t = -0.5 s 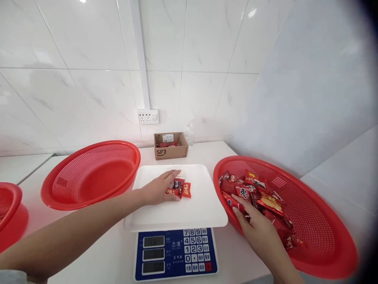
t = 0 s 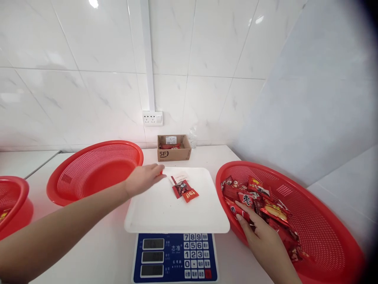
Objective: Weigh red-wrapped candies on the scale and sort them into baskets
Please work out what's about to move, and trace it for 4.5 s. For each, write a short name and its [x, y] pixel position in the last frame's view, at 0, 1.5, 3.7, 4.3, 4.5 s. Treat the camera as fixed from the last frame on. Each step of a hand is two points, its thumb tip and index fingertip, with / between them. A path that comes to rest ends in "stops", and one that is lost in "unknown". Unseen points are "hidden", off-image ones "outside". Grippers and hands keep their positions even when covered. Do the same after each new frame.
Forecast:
red candy packet with black lettering: [246, 200] [246, 202] [154, 190] stops
dark red candy with white label: hidden hidden hidden [197, 188] [190, 190]
small red candy packet: hidden hidden [254, 175] [198, 173] [190, 175]
bunch of red and orange candies: [185, 190] [125, 163] [104, 176] stops
left hand: [163, 175]/[161, 171] [131, 158]/[131, 155] [125, 198]/[129, 192] [122, 197]/[127, 191] [122, 198]/[127, 191]
right hand: [239, 213]/[235, 202] [239, 212]/[235, 202] [248, 179]/[243, 169] [190, 175]/[193, 172] [183, 177]/[186, 171]

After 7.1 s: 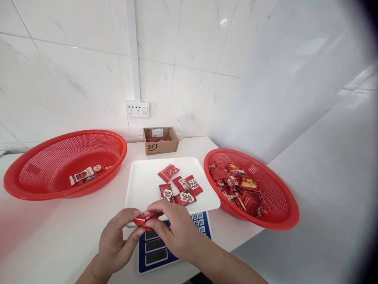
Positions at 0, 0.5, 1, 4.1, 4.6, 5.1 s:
red candy packet with black lettering: [145, 218] [119, 194] [114, 194] hidden hidden [123, 207]
dark red candy with white label: [185, 198] [183, 196] hidden [182, 189] stops
dark red candy with white label: [193, 185] [187, 180] hidden hidden hidden hidden
left hand: [138, 227]/[138, 214] [113, 197]/[105, 189] [109, 197]/[101, 188] unknown
right hand: [148, 221]/[144, 211] [185, 197]/[179, 183] [155, 188]/[156, 168] [229, 172]/[231, 171] [216, 179]/[215, 177] [213, 178]/[216, 175]

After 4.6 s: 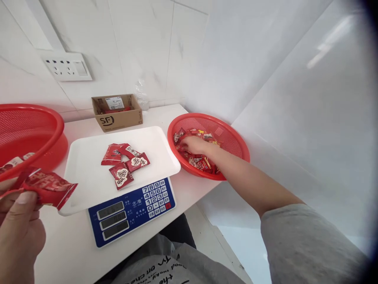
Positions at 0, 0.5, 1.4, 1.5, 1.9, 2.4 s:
red candy packet with black lettering: hidden [28, 202] [137, 209] [157, 196] [206, 159] [205, 159]
right hand: [181, 147]/[181, 145] [178, 146]/[181, 143] [122, 241]/[113, 195] [144, 210]/[134, 187] [196, 163]/[198, 174] [192, 164]/[197, 176]

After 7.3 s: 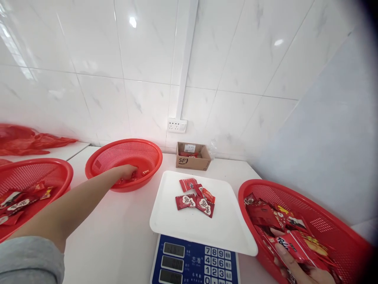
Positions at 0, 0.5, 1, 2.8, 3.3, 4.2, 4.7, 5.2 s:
dark red candy packet: [199, 191] [199, 191] [199, 191] [199, 191] [197, 188] [192, 184] [189, 186] [194, 189]

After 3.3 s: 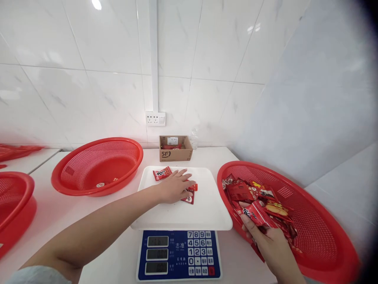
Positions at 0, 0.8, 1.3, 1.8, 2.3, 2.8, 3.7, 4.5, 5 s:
dark red candy with white label: [162, 194] [162, 194] [162, 194] hidden hidden hidden [167, 193] stops
dark red candy with white label: [188, 198] [188, 198] [188, 198] [188, 198] [182, 197] [180, 194] [182, 198] stops
dark red candy packet: [178, 180] [173, 176] [170, 179] [174, 181] [178, 178] [182, 174] [180, 179] stops
left hand: [193, 194]/[196, 184] [171, 177]/[177, 174] [173, 172]/[172, 169] [182, 194]/[180, 174] [190, 199]/[191, 188] [189, 205]/[189, 188] [163, 191]/[165, 188] [173, 193]/[177, 190] [175, 189]/[183, 188]

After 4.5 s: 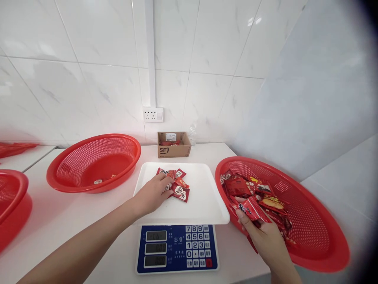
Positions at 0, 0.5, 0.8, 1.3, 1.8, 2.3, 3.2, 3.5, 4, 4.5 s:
red candy packet with black lettering: [253, 210] [253, 210] [253, 210] [244, 222] [217, 238] [222, 246] [265, 213] [262, 211] [263, 213] hidden
small orange candy packet: [183, 184] [183, 184] [187, 178] [205, 228] [190, 235] [190, 239] [235, 202] [232, 203] [233, 203] hidden
left hand: [172, 189]/[175, 186] [173, 184]/[182, 184] [182, 176]/[185, 180] [191, 228]/[202, 222] [196, 245]/[188, 247] [190, 231]/[188, 237] [185, 191]/[182, 173] [189, 186]/[185, 177] [187, 191]/[184, 172] [180, 187]/[179, 170]

